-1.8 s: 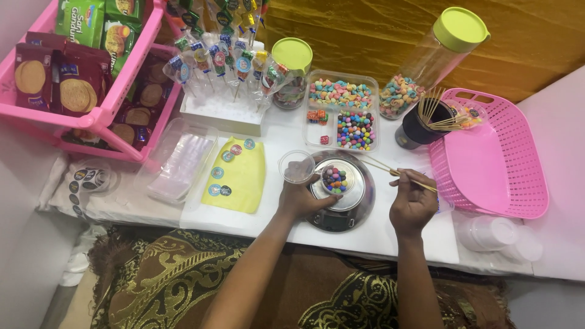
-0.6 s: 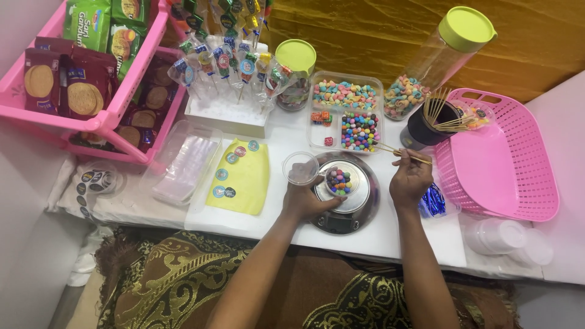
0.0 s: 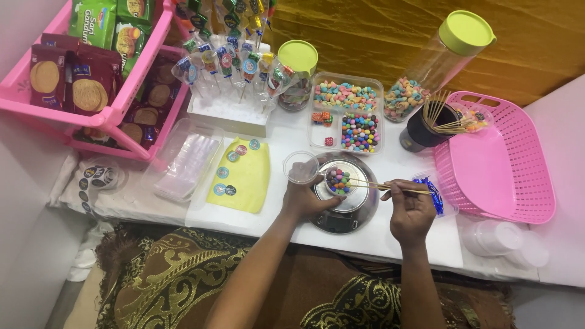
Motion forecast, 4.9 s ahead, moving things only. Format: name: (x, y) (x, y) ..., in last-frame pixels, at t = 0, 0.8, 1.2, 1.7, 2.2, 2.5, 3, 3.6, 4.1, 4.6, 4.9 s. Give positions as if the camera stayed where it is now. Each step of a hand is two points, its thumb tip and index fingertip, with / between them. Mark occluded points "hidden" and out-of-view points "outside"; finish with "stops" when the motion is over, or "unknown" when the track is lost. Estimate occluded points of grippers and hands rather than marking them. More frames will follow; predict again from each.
pair of wooden skewer chopsticks: (386, 187) (383, 190) (394, 185) (399, 159) (399, 156) (399, 155) (405, 171) (383, 192) (384, 195) stops
round blue candy: hidden hidden hidden hidden hidden hidden (365, 160) (351, 183) hidden hidden hidden
left hand: (338, 202)/(327, 184) (336, 203)/(326, 185) (337, 203)/(326, 186) (341, 203)/(330, 183) (340, 203)/(330, 183) (339, 204)/(328, 184) (337, 204)/(326, 186) (336, 204)/(328, 185) (351, 206)/(343, 172) (347, 206)/(341, 174) (347, 207)/(338, 178)
right hand: (395, 185)/(396, 187) (390, 189)/(392, 189) (402, 184)/(404, 184) (402, 156)/(405, 156) (402, 151)/(404, 151) (404, 151)/(406, 151) (419, 171)/(421, 171) (386, 188)/(388, 191) (385, 194)/(384, 195) stops

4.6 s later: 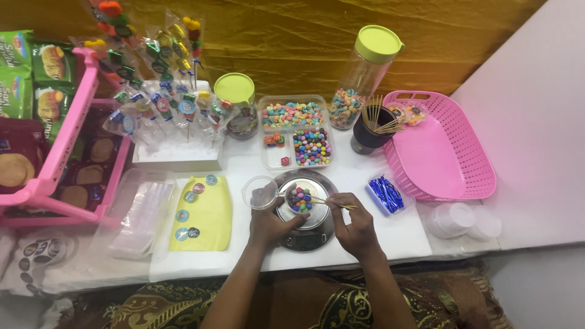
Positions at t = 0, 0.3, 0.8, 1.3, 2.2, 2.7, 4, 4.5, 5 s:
pair of wooden skewer chopsticks: (331, 203) (333, 205) (357, 179) (345, 158) (353, 158) (342, 194) (346, 154) stops
right hand: (330, 202)/(330, 204) (333, 203)/(333, 205) (360, 175)/(363, 176) (344, 155)/(345, 157) (356, 153)/(357, 154) (348, 189)/(349, 190) (346, 152)/(347, 151) (343, 150)/(343, 152) (342, 150)/(342, 152)

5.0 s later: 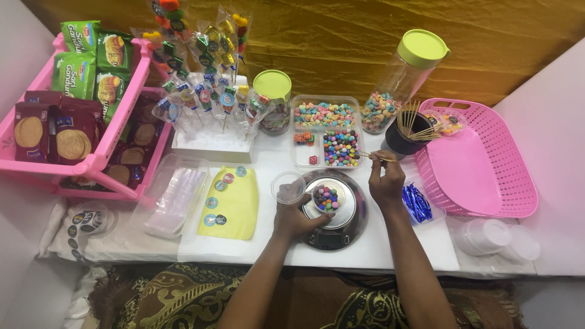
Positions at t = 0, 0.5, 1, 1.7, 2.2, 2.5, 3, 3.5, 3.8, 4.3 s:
pair of wooden skewer chopsticks: (377, 157) (390, 187) (361, 200) (377, 197) (371, 166) (366, 163) (367, 162) (374, 175) (365, 195) (377, 191)
round yellow candy: hidden (347, 180) (337, 195) (336, 194) hidden hidden hidden hidden hidden hidden
round pink candy: hidden hidden hidden hidden hidden hidden hidden (332, 171) (330, 197) hidden
right hand: (375, 154)/(375, 156) (399, 184)/(402, 185) (363, 197)/(363, 199) (379, 194)/(382, 195) (372, 162)/(373, 164) (365, 159)/(366, 161) (366, 159)/(366, 161) (383, 171)/(387, 172) (369, 191)/(371, 192) (376, 187)/(380, 190)

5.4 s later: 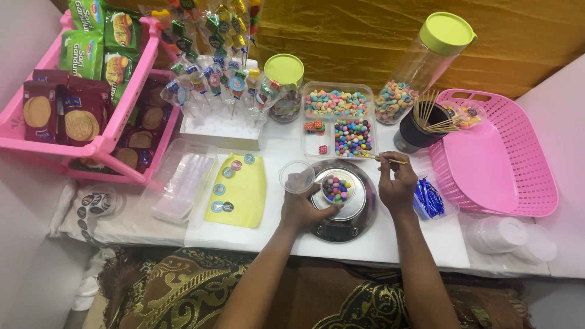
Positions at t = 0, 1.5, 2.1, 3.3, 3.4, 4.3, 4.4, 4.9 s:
pair of wooden skewer chopsticks: (381, 159) (380, 187) (399, 162) (389, 153) (389, 153) (386, 185) (382, 187) (370, 193)
right hand: (384, 156)/(384, 158) (386, 185)/(387, 186) (400, 157)/(404, 158) (392, 150)/(391, 150) (391, 150)/(390, 151) (397, 181)/(401, 181) (389, 184)/(393, 185) (377, 190)/(381, 191)

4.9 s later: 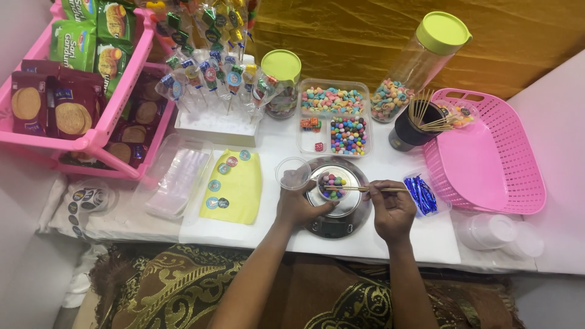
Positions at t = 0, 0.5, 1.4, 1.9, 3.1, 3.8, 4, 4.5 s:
pair of wooden skewer chopsticks: (367, 189) (401, 195) (379, 201) stops
round clear plastic lid: (292, 174) (293, 171) (289, 173) (331, 184) (327, 183) stops
left hand: (332, 207)/(324, 183) (326, 206)/(319, 182) (325, 192)/(313, 158) (331, 201)/(325, 185) (326, 190)/(319, 187) (325, 192)/(318, 167) (324, 191)/(323, 169) (323, 190)/(323, 169)
right hand: (373, 187)/(377, 187) (410, 182)/(411, 170) (272, 196)/(287, 141) (321, 196)/(334, 176) (340, 183)/(332, 164) (329, 168)/(332, 164) (328, 166)/(335, 161) (339, 174)/(333, 165)

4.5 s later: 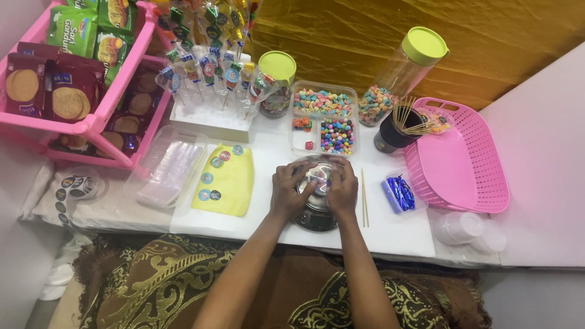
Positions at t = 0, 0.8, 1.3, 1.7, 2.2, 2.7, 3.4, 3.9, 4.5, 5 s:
round blue sticker: (238, 151) (238, 151) (238, 151) (255, 153) (282, 156) (314, 160) (330, 178) (324, 175) stops
left hand: (318, 183)/(317, 165) (317, 182)/(317, 164) (299, 168)/(305, 159) (234, 155)/(235, 152) (229, 152)/(232, 148) (308, 164)/(307, 157) (322, 181)/(321, 173) (324, 179)/(317, 167) (321, 172)/(313, 181) (328, 192)/(311, 182)

